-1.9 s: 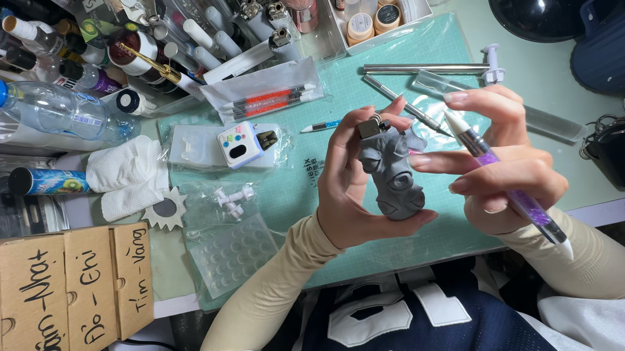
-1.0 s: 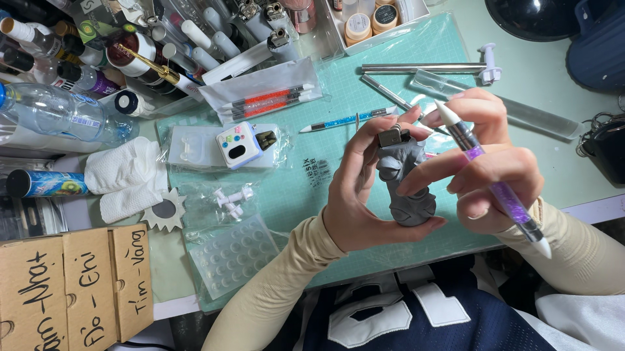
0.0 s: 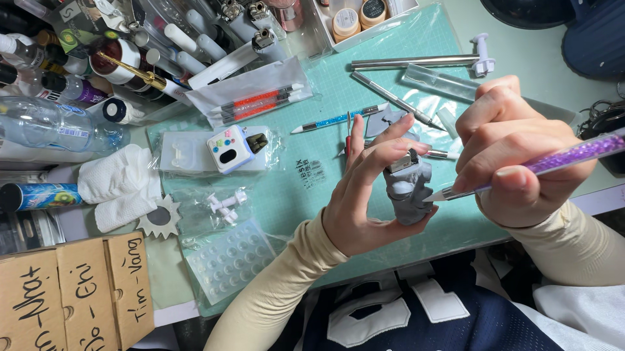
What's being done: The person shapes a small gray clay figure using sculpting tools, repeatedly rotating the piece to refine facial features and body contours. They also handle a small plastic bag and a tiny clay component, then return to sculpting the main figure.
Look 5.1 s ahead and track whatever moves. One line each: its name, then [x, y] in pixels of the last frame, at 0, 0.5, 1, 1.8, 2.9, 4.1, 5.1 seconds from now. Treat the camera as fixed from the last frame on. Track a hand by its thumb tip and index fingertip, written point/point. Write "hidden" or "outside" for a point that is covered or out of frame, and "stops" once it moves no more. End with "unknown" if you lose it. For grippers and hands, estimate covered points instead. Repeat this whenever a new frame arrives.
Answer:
gray clay figure sculpted on a lighter: [407, 186] [411, 187] [412, 186] [414, 184] [374, 144] [353, 137] [364, 134]
purple glitter silicone-tip sculpting pen: [542, 166] [535, 184] [541, 183] [531, 187] [600, 80] [424, 121] [432, 121]
left hand: [432, 212]/[405, 157] [430, 206]/[413, 154] [429, 205]/[414, 149] [425, 208]/[417, 142] [415, 184]/[353, 94] [391, 159]/[314, 96] [392, 154]/[334, 109]
right hand: [507, 174]/[465, 178] [476, 184]/[454, 184] [480, 183]/[456, 176] [455, 191]/[446, 184] [546, 89]/[528, 75] [384, 160]/[393, 129] [384, 160]/[403, 128]

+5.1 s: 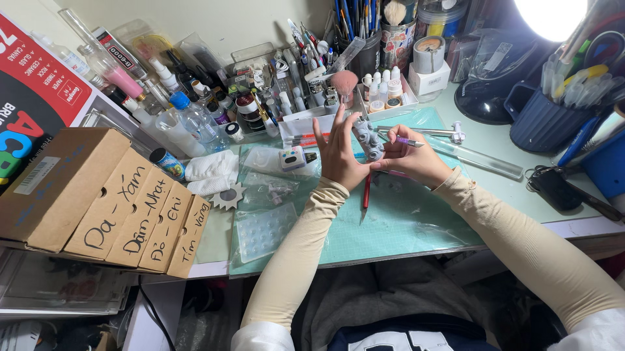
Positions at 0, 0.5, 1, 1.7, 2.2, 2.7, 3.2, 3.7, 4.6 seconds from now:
gray clay figure sculpted on a lighter: [367, 137] [370, 139] [372, 135] [375, 123] [377, 137] stops
purple glitter silicone-tip sculpting pen: [405, 141] [405, 139] [411, 132] [437, 84] [433, 124] [422, 133] [423, 135] [427, 135] [423, 153]
left hand: [383, 160]/[354, 114] [389, 156]/[357, 111] [393, 157]/[355, 109] [393, 144]/[359, 95] [393, 158]/[364, 109] stops
right hand: [378, 163]/[390, 144] [382, 163]/[390, 143] [389, 156]/[396, 137] [411, 84]/[410, 80] [401, 119]/[401, 120] [391, 128]/[392, 128] [392, 128]/[393, 130] [395, 125]/[399, 128] [389, 142]/[393, 140]

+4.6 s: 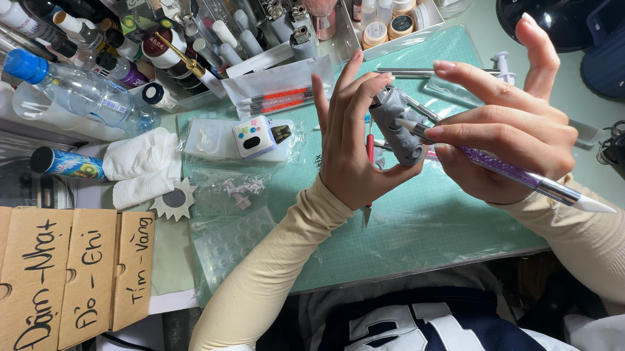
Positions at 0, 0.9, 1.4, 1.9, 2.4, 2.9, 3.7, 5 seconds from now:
gray clay figure sculpted on a lighter: [396, 126] [399, 126] [404, 131] [411, 136] [414, 138] [399, 123] [366, 103] [363, 115]
purple glitter silicone-tip sculpting pen: [503, 167] [519, 182] [494, 141] [485, 134] [468, 144] [493, 70] [461, 89] [510, 144]
left hand: [429, 150]/[384, 80] [430, 154]/[384, 81] [437, 175]/[385, 79] [437, 180]/[395, 84] [437, 182]/[400, 87] [432, 171]/[377, 80] [399, 137]/[326, 48] [414, 149]/[329, 69]
right hand: [430, 137]/[438, 135] [432, 148]/[436, 149] [440, 128]/[439, 114] [436, 141]/[450, 103] [419, 162]/[427, 124] [463, 71]/[442, 71] [415, 121]/[409, 109] [443, 142]/[443, 124]

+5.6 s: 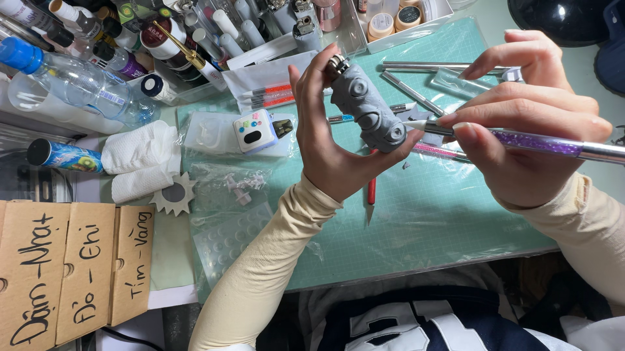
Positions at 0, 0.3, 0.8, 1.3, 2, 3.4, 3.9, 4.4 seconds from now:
gray clay figure sculpted on a lighter: [366, 105] [368, 107] [371, 110] [374, 111] [372, 111] [377, 112] [366, 119] [367, 126]
purple glitter silicone-tip sculpting pen: [527, 141] [534, 152] [510, 175] [509, 180] [509, 187] [479, 135] [529, 181] [514, 195]
left hand: [417, 142]/[330, 63] [413, 137]/[325, 62] [420, 147]/[332, 62] [421, 147]/[335, 63] [421, 143]/[337, 62] [421, 149]/[344, 58] [418, 142]/[325, 76] [420, 148]/[323, 79]
right hand: [450, 135]/[455, 116] [465, 147]/[458, 123] [434, 164]/[440, 140] [432, 168]/[437, 147] [431, 170]/[435, 150] [433, 184]/[435, 144] [440, 195]/[452, 161] [428, 190]/[438, 161]

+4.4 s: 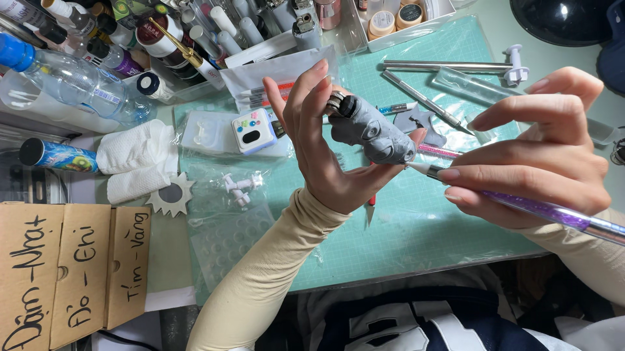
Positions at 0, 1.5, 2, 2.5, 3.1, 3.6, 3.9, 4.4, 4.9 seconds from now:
gray clay figure sculpted on a lighter: [370, 130] [351, 92] [346, 91] [323, 65] [360, 55] [386, 70] [385, 68] [393, 72] [393, 73]
purple glitter silicone-tip sculpting pen: [522, 203] [509, 124] [464, 139] [591, 21] [595, 33] [614, 35] [599, 42] [592, 44] [598, 46]
left hand: [424, 151]/[324, 82] [403, 116]/[307, 49] [385, 113]/[302, 42] [367, 98]/[292, 10] [357, 30]/outside [386, 57]/[389, 19] [377, 42]/[384, 28] [386, 47]/[393, 30] [387, 49]/[395, 33]
right hand: [432, 196]/[444, 166] [475, 112]/[461, 97] [428, 142]/[432, 126] outside outside/[567, 4] outside/[583, 12] [595, 3]/[566, 15] [586, 6]/[555, 21] [592, 4]/[559, 22]

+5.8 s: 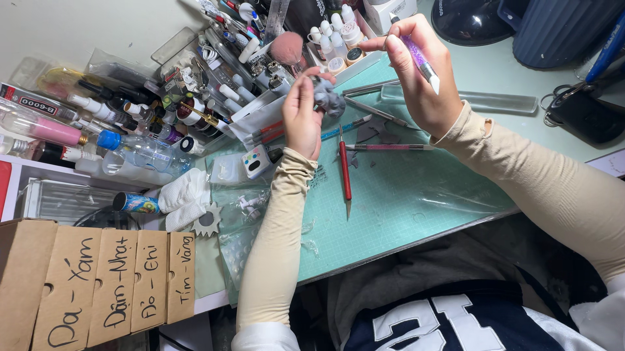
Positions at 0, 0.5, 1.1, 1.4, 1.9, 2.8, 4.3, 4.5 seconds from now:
gray clay figure sculpted on a lighter: [324, 98] [294, 94] [302, 92] [308, 97] [317, 95] [325, 99] [341, 132] [344, 133]
purple glitter silicone-tip sculpting pen: [415, 55] [389, 123] [387, 101] [375, 127] [452, 47] [445, 51] [432, 125] [440, 132]
left hand: [303, 78]/[319, 67] [259, 95]/[273, 74] [257, 110]/[267, 84] [268, 120]/[273, 87] [294, 81]/[313, 74] [309, 80]/[329, 78] [300, 121]/[307, 104] [302, 122]/[310, 104]
right hand: [392, 40]/[395, 48] [346, 135]/[371, 108] [357, 116]/[374, 99] [346, 148]/[358, 122] [413, 42]/[436, 21] [414, 41]/[420, 30] [372, 171]/[406, 109] [376, 175]/[408, 108]

